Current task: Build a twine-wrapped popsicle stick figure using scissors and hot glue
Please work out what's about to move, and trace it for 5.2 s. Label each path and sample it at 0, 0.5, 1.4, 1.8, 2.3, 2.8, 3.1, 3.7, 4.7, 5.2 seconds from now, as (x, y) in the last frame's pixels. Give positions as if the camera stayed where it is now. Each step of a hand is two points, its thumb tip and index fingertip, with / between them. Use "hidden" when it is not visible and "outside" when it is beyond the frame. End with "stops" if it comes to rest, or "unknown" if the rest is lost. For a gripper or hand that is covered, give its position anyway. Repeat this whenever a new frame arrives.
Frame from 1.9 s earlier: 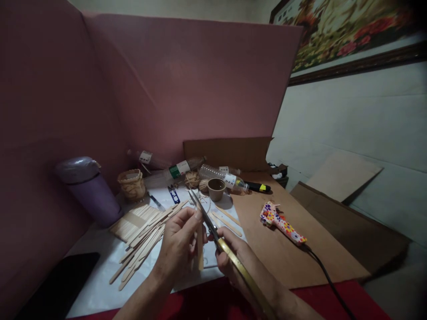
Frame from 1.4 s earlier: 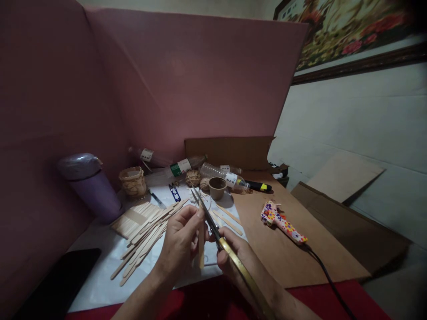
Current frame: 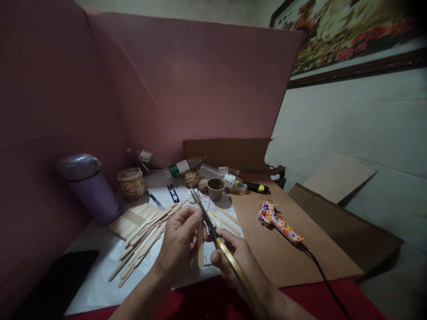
gold-handled scissors: (216, 237) (219, 236) (226, 223) (222, 227) (243, 241) stops
twine-wrapped popsicle stick cylinder: hidden hidden (183, 240) (183, 240) (183, 240) (183, 240) (183, 242) (189, 246) stops
wooden popsicle stick: (200, 240) (204, 243) (171, 209) hidden hidden hidden hidden hidden hidden hidden
small cut piece of popsicle stick: hidden hidden hidden hidden hidden hidden (203, 220) (197, 224) (197, 229) (197, 229)
left hand: (204, 209)/(201, 224) (207, 210)/(205, 224) (178, 193)/(175, 196) (173, 203)/(174, 205) (171, 213)/(174, 218) (173, 205)/(177, 212) (183, 206)/(179, 219) (191, 211)/(181, 222) (193, 210)/(183, 222) (196, 214)/(187, 222)
right hand: (209, 252)/(206, 245) (213, 253)/(205, 243) (232, 234)/(230, 225) (229, 230)/(230, 232) (201, 222)/(202, 213) (204, 214)/(200, 213) (204, 215)/(205, 215) (200, 223)/(203, 223) (198, 229)/(198, 231) (198, 229)/(199, 232)

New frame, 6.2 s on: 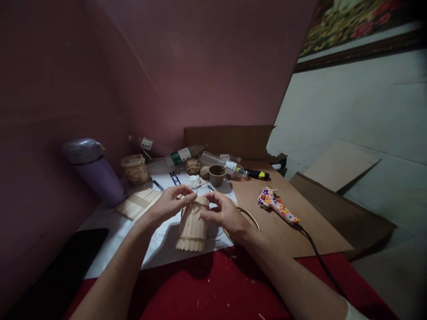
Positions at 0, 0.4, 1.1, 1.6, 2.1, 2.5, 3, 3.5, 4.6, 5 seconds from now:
twine-wrapped popsicle stick cylinder: (193, 224) (194, 222) (204, 214) stops
left hand: (197, 192)/(192, 198) (196, 200)/(189, 189) (207, 201)/(194, 186) (205, 202)/(194, 186) (207, 207)/(194, 185) (207, 205)/(194, 185) (208, 206)/(194, 184) (209, 205)/(195, 186) (207, 203)/(194, 185) (209, 208)/(195, 185)
right hand: (200, 214)/(200, 202) (200, 210)/(203, 201) (207, 203)/(209, 191) (207, 200)/(208, 189) (206, 204)/(208, 190) (210, 199)/(208, 188) (208, 205)/(207, 189) stops

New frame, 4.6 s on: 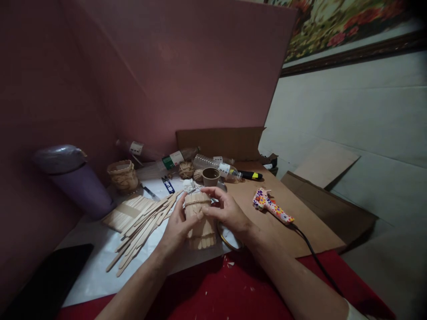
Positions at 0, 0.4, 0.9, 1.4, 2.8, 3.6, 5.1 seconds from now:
left hand: (202, 209)/(188, 190) (204, 215)/(189, 190) (201, 211)/(188, 190) (201, 210)/(189, 190) (204, 211)/(201, 197) (202, 210)/(199, 197) (202, 210)/(197, 195)
right hand: (203, 210)/(201, 191) (203, 210)/(201, 192) (206, 201)/(202, 190) (202, 208)/(201, 191) (202, 209)/(201, 191) (207, 196)/(202, 188) (204, 206)/(204, 206)

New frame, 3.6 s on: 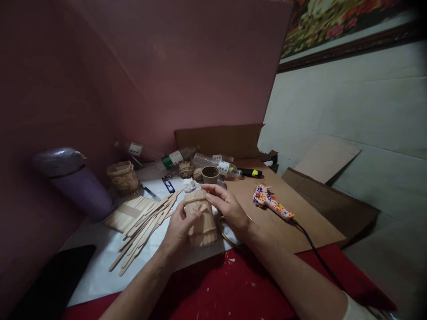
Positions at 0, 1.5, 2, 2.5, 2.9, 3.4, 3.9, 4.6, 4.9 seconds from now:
twine-wrapped popsicle stick cylinder: (200, 218) (196, 216) (196, 216) (196, 218) (196, 218) (194, 219) stops
clear ribbed plastic bottle with white label: (218, 165) (218, 165) (218, 165) (218, 165) (215, 165) (202, 140) (168, 136) (170, 147) (203, 143)
left hand: (202, 209)/(199, 196) (201, 208)/(196, 194) (199, 205)/(194, 193) (200, 205)/(195, 196) (198, 206)/(194, 197) (197, 206)/(193, 197) stops
right hand: (206, 194)/(201, 187) (203, 204)/(203, 204) (202, 205)/(202, 204) (224, 168)/(221, 171) (222, 168)/(224, 162) (219, 156)/(224, 139) (199, 152)/(201, 126) (191, 152)/(188, 129) (214, 149)/(218, 134)

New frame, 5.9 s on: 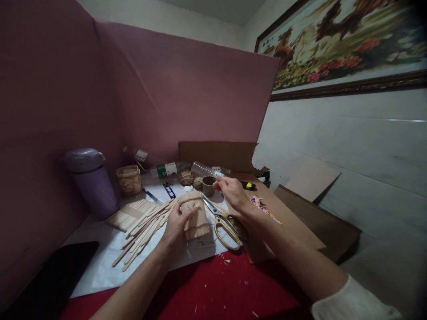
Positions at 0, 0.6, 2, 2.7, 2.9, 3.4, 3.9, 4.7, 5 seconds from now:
twine-wrapped popsicle stick cylinder: (195, 217) (199, 218) (204, 217) (205, 217) (205, 217) (204, 217) (193, 214) (187, 229) (187, 229)
small cut piece of popsicle stick: hidden hidden hidden hidden hidden (205, 207) (212, 203) (198, 206) (194, 204)
left hand: (198, 206)/(194, 198) (202, 206)/(198, 197) (206, 210)/(200, 199) (206, 210)/(202, 198) (207, 210)/(201, 199) (206, 209)/(200, 199) (195, 201)/(186, 195) stops
right hand: (217, 177)/(214, 188) (204, 203)/(203, 190) (208, 207)/(207, 191) (208, 207)/(208, 192) (207, 207)/(207, 192) (210, 206)/(210, 207) (213, 202)/(215, 205) (225, 219)/(225, 219) (230, 227)/(225, 223)

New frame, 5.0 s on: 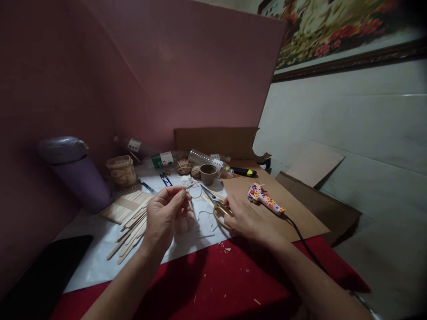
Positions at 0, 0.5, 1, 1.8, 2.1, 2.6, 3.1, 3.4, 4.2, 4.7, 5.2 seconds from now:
gold-handled scissors: (220, 206) (209, 200) (213, 191) (209, 197) (199, 211) (197, 215) (196, 217) (197, 220) (197, 221) (209, 200) (197, 215)
small cut piece of popsicle stick: (188, 194) (186, 193) (180, 191) (170, 187) (176, 190) (179, 194) (178, 196) (179, 197) (180, 197) (179, 190) (179, 191)
right hand: (229, 216)/(224, 212) (203, 213)/(204, 203) (205, 200)/(214, 187) (203, 207)/(205, 194) (196, 228)/(196, 211) (200, 230)/(194, 219) (201, 232)/(195, 223) (200, 233)/(197, 225) (191, 232)/(200, 223) (207, 212)/(214, 204) (202, 227)/(196, 221)

